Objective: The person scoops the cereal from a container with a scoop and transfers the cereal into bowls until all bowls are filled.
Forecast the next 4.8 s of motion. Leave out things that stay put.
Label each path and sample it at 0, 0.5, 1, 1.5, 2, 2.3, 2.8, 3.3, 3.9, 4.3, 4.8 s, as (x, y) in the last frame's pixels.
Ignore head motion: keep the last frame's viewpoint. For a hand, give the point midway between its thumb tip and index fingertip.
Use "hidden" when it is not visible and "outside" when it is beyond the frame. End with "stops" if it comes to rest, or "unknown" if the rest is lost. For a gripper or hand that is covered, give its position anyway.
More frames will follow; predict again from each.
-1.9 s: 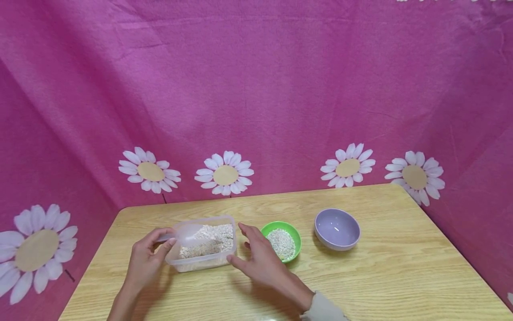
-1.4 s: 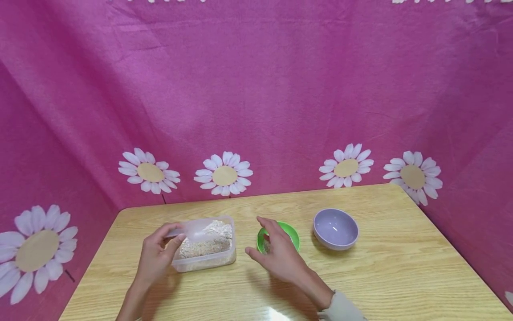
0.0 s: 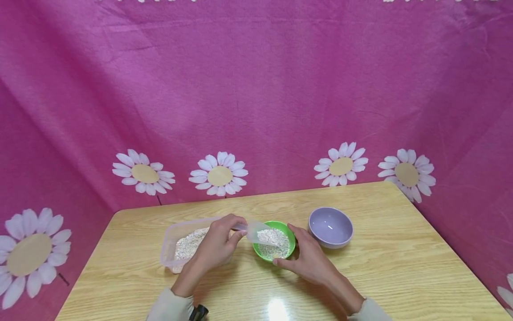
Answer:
translucent plastic scoop: (260, 233) (261, 234) (261, 235) (261, 234) (252, 225) (251, 223) (249, 226) (221, 224) (178, 229) (177, 229) (191, 233)
left hand: (251, 227) (252, 227) (253, 227) (254, 226) (245, 220) (244, 217) (241, 221) (213, 220) (172, 226) (171, 225) (186, 227)
right hand: (283, 238) (284, 238) (284, 238) (284, 238) (284, 238) (284, 238) (284, 237) (274, 227) (247, 230) (231, 237) (227, 234)

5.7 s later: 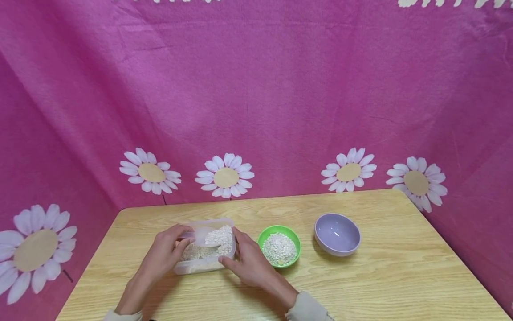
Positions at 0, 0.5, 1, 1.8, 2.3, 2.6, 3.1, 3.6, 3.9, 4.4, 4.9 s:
translucent plastic scoop: (206, 237) (190, 234) (187, 232) (218, 222) (255, 222) (274, 220) (298, 223) (313, 230) (315, 229) (322, 222) (317, 221)
left hand: (200, 232) (184, 233) (179, 234) (211, 223) (246, 221) (265, 219) (289, 221) (303, 224) (307, 223) (314, 215) (309, 215)
right hand: (232, 237) (234, 236) (244, 234) (288, 227) (317, 224) (332, 225) (346, 234) stops

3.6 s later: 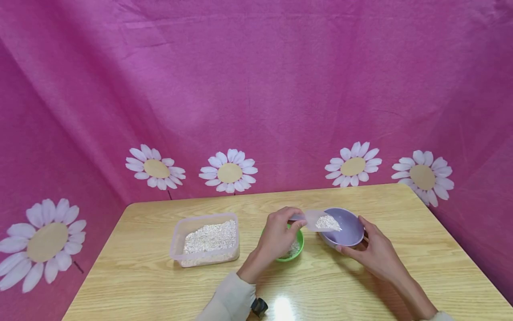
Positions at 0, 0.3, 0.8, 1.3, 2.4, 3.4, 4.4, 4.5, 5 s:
translucent plastic scoop: (316, 221) (318, 221) (325, 213) (320, 212) (243, 211) (187, 227) (191, 229) (192, 230) (204, 234)
left hand: (306, 215) (311, 215) (317, 206) (312, 207) (234, 210) (183, 226) (189, 228) (189, 228) (200, 230)
right hand: (348, 229) (347, 228) (348, 228) (348, 228) (349, 223) (261, 229) (236, 231) stops

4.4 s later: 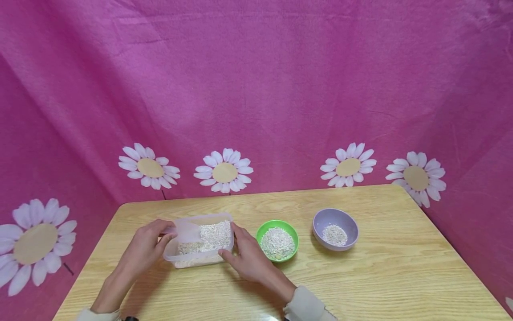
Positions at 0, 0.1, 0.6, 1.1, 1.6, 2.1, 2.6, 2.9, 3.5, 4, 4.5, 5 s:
translucent plastic scoop: (185, 230) (186, 231) (199, 235) (207, 233) (197, 230) (186, 223) (188, 222) (201, 219) (240, 214) (276, 213) (299, 216) (309, 219)
left hand: (183, 228) (183, 229) (194, 230) (202, 230) (192, 227) (179, 224) (182, 222) (194, 219) (232, 213) (266, 210) (290, 211) (301, 213)
right hand: (231, 231) (231, 231) (230, 232) (230, 232) (231, 231) (232, 227) (239, 227) (256, 223) (296, 218) (326, 217) (342, 224) (343, 227)

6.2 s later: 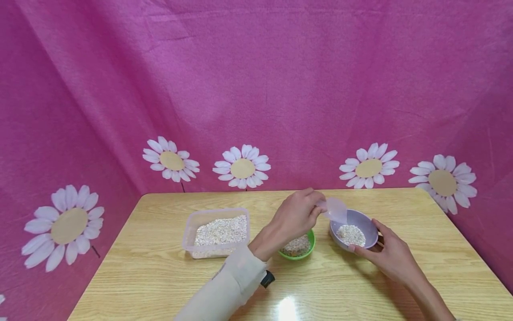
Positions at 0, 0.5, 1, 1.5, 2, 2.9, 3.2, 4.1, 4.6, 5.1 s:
translucent plastic scoop: (334, 210) (311, 208) (260, 206) (227, 212) (202, 221) (207, 229) (216, 232) (228, 232) (227, 232) (209, 220)
left hand: (325, 204) (302, 203) (252, 205) (221, 213) (199, 220) (204, 225) (213, 226) (223, 228) (223, 228) (204, 218)
right hand: (361, 230) (362, 226) (334, 218) (290, 224) (261, 229) (247, 226) stops

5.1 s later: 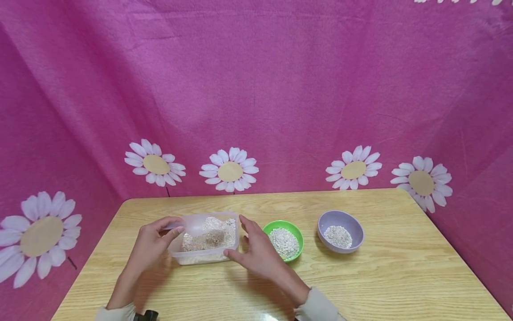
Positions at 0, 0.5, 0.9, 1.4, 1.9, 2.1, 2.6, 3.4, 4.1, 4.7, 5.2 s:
translucent plastic scoop: (196, 225) (190, 219) (197, 216) (238, 211) (269, 209) (284, 210) (309, 216) (323, 214) (316, 211) (275, 208) (219, 211)
left hand: (191, 222) (183, 219) (190, 217) (229, 210) (260, 208) (274, 208) (301, 212) (316, 206) (308, 207) (264, 208) (212, 212)
right hand: (236, 229) (246, 227) (268, 223) (299, 221) (326, 221) (337, 224) (350, 231) (349, 231) (349, 231) (341, 222) (294, 220)

